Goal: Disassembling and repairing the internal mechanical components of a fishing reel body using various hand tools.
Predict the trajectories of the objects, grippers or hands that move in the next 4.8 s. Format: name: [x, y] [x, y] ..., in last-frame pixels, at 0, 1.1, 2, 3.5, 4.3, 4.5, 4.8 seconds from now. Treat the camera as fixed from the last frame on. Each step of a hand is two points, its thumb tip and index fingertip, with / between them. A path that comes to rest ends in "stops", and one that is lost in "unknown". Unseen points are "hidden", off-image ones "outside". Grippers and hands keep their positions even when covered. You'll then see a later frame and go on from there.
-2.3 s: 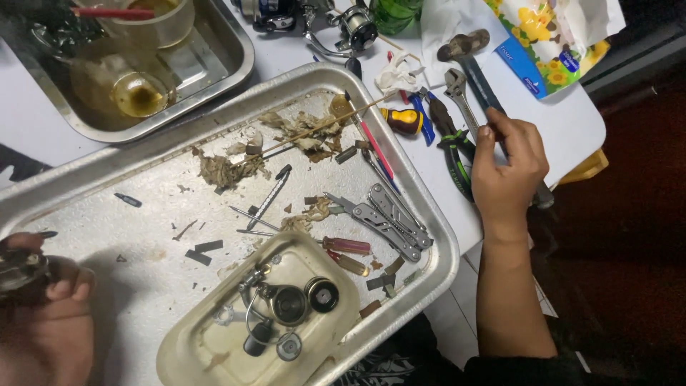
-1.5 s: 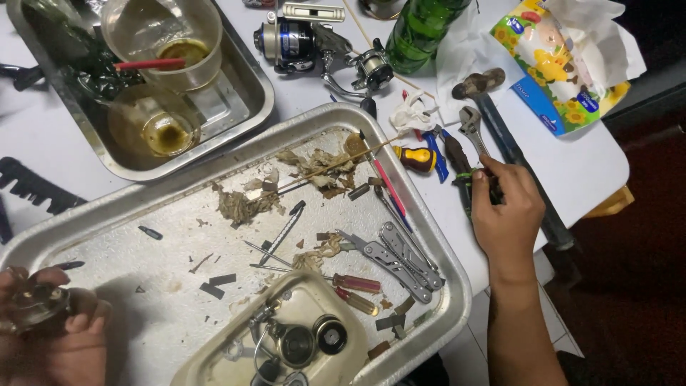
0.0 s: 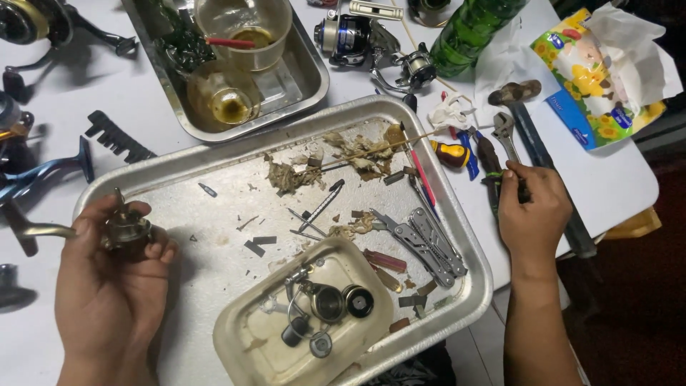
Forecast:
bronze fishing reel body: [122, 231] [123, 241] [138, 268] [136, 271] [118, 271] [120, 266] [124, 268]
ball-peen hammer: [535, 148] [535, 148] [535, 148] [535, 148] [528, 137] [530, 132] [610, 122]
steel socket tube: [393, 178] hidden [186, 226] [174, 240] [141, 246] [144, 242] [169, 241]
left hand: [87, 221]/[110, 205] [99, 228]/[119, 204] [182, 277]/[161, 237] [179, 262]/[177, 240] [159, 256]/[145, 243] [162, 253]/[146, 241] [179, 257]/[169, 239]
right hand: [514, 174]/[511, 161] [398, 193]/[386, 181] [174, 249]/[169, 225] [168, 262]/[151, 226] [533, 153]/[541, 141] [532, 147]/[538, 134] [600, 130]/[594, 131]

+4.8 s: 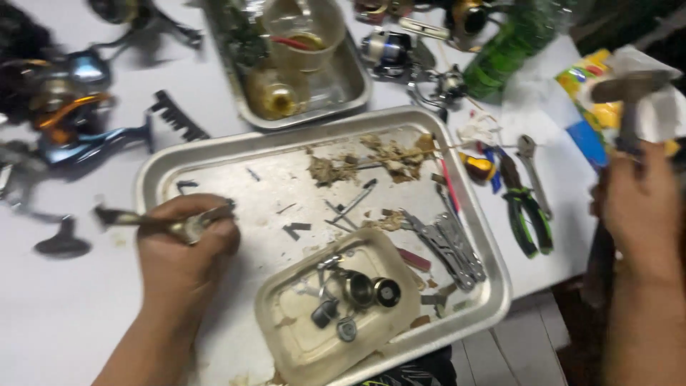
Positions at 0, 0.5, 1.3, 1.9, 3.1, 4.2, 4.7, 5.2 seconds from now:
bronze fishing reel body: [184, 226] [198, 230] [183, 240] [214, 245] [220, 241] [204, 234] stops
ball-peen hammer: [625, 150] [416, 202] [459, 180] [324, 181] [313, 179] [390, 210] [417, 187] [414, 185]
steel socket tube: [220, 210] [241, 208] [235, 217] [266, 227] [251, 230] [246, 211] stops
left hand: [232, 223]/[224, 206] [246, 224]/[236, 209] [236, 233]/[225, 218] [265, 242]/[258, 225] [272, 245]/[254, 226] [243, 229]/[239, 215] [245, 226]/[240, 213] [240, 225]/[234, 213]
right hand: [618, 154]/[611, 156] [404, 249]/[404, 236] [409, 243]/[408, 211] [280, 243]/[295, 187] [263, 240]/[282, 190] [372, 247]/[367, 174] [390, 234]/[389, 146] [383, 231]/[376, 139]

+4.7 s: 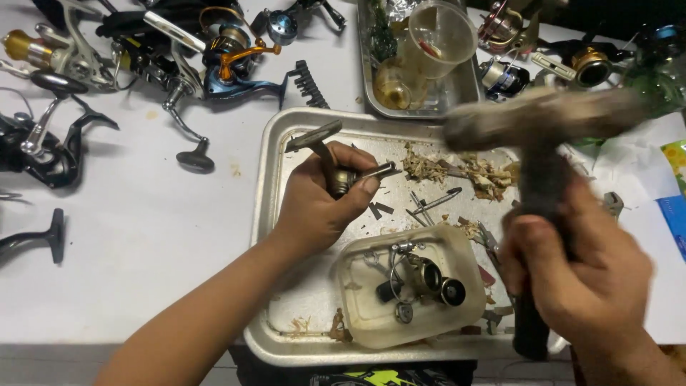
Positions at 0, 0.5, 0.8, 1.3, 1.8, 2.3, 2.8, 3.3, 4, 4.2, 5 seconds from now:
bronze fishing reel body: [339, 179] [335, 180] [339, 176] [339, 174] [347, 181] [355, 184] [339, 172] [334, 167] [358, 194] [357, 197] [343, 194]
ball-peen hammer: [541, 193] [541, 189] [546, 179] [568, 161] [459, 133] [500, 134] [580, 155] [669, 156] [485, 146] [445, 149] [418, 167]
steel socket tube: [378, 170] [376, 173] [383, 167] [382, 166] [388, 172] [426, 171] [505, 175] [634, 230] [411, 190] [388, 193] [375, 195]
left hand: [376, 184]/[371, 174] [370, 183]/[365, 172] [375, 188]/[373, 175] [373, 183]/[370, 172] [365, 179]/[370, 168] [353, 169]/[369, 153] [340, 153]/[353, 142] [329, 148]/[343, 138] [385, 214]/[387, 176] [389, 217]/[387, 188] [382, 203]/[378, 196]
right hand: [523, 220]/[536, 148] [518, 215]/[527, 139] [499, 225]/[498, 174] [498, 209]/[527, 165] [401, 171]/[433, 108] [446, 171]/[474, 131] [529, 168]/[561, 128] [678, 228]/[674, 248] [424, 186]/[438, 126] [402, 185]/[423, 121] [390, 194]/[404, 138]

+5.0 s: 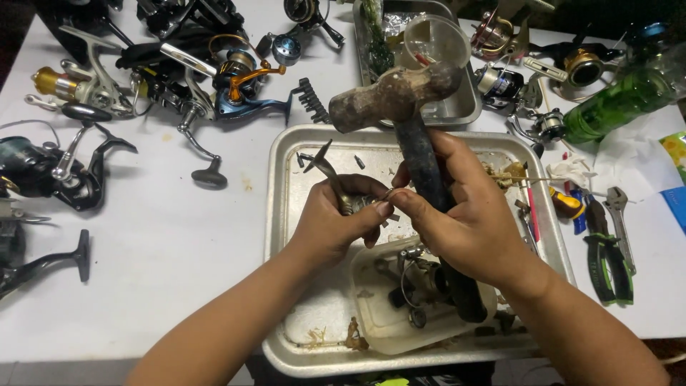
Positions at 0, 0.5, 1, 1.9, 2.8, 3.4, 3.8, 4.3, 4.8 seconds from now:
bronze fishing reel body: [353, 200] [348, 199] [356, 201] [315, 192] [355, 196] [359, 193] [376, 198] [381, 208] [380, 210]
ball-peen hammer: [423, 169] [543, 199] [499, 208] [639, 200] [641, 218] stops
steel socket tube: [384, 199] [389, 193] [391, 200] [316, 194] [378, 204] [426, 173] [485, 180] [485, 190] [485, 200]
left hand: [390, 207]/[386, 201] [391, 207]/[386, 197] [398, 210]/[391, 198] [339, 197]/[336, 190] [392, 207]/[386, 195] [391, 201]/[389, 182] [377, 173]/[396, 176] [387, 181]/[402, 186] [389, 184]/[401, 189]
right hand: [397, 197]/[408, 145] [525, 218]/[521, 213] [497, 242]/[487, 188] [641, 207]/[651, 186] [404, 205]/[393, 179] [449, 176]/[447, 168] [488, 187]/[489, 171] [398, 209]/[398, 205] [398, 211]/[401, 207]

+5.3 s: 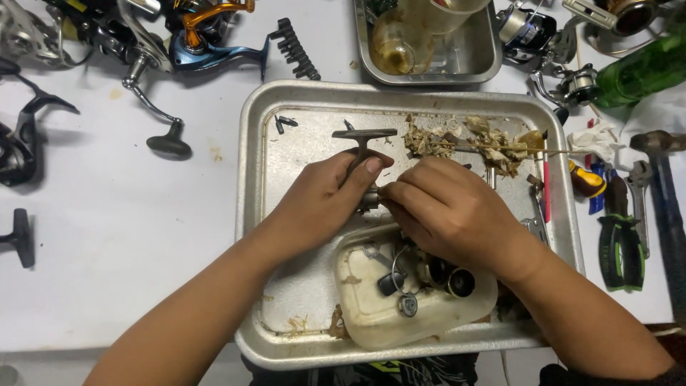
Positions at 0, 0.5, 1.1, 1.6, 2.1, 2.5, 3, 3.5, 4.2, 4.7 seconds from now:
bronze fishing reel body: [367, 193] [366, 196] [364, 195] [364, 193] [365, 197] [359, 193] [346, 182] [358, 192] [400, 198] [393, 185]
left hand: [376, 162]/[389, 172] [377, 163]/[379, 188] [376, 162]/[389, 165] [371, 155]/[393, 165] [377, 167]/[392, 163] [367, 148]/[392, 162] [342, 133]/[376, 150] [360, 146]/[393, 152] [402, 213]/[413, 152] [387, 201]/[404, 146]
right hand: [387, 198]/[391, 193] [393, 201]/[388, 192] [385, 192]/[385, 187] [386, 194]/[386, 191] [386, 198]/[389, 205] [392, 200]/[399, 189] [378, 212]/[382, 196] [391, 207]/[378, 171] [419, 181]/[406, 182] [416, 178]/[410, 152]

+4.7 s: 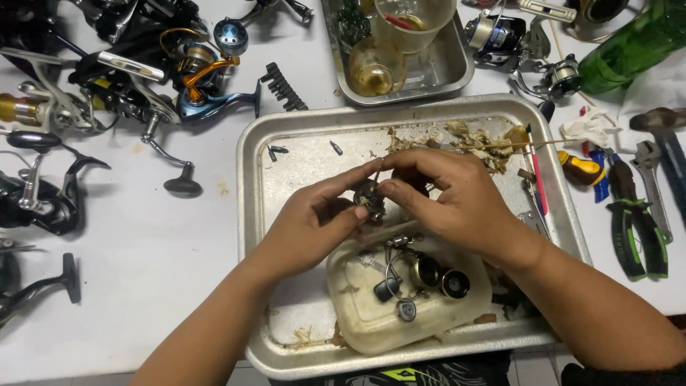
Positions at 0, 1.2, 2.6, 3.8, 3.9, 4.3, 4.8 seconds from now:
bronze fishing reel body: [369, 198] [342, 173] stops
thin wooden skewer: [532, 143] [532, 133] [547, 134] [469, 212] [470, 214] [465, 213] [458, 213]
left hand: [366, 213]/[377, 162] [344, 183]/[346, 160] [341, 178]/[347, 145] [348, 190]/[352, 162] stops
right hand: [385, 189]/[379, 166] [546, 128]/[542, 117] [578, 140]/[576, 129] [424, 209]/[411, 194] [421, 209]/[411, 193] [415, 208]/[406, 191] [412, 207]/[403, 191]

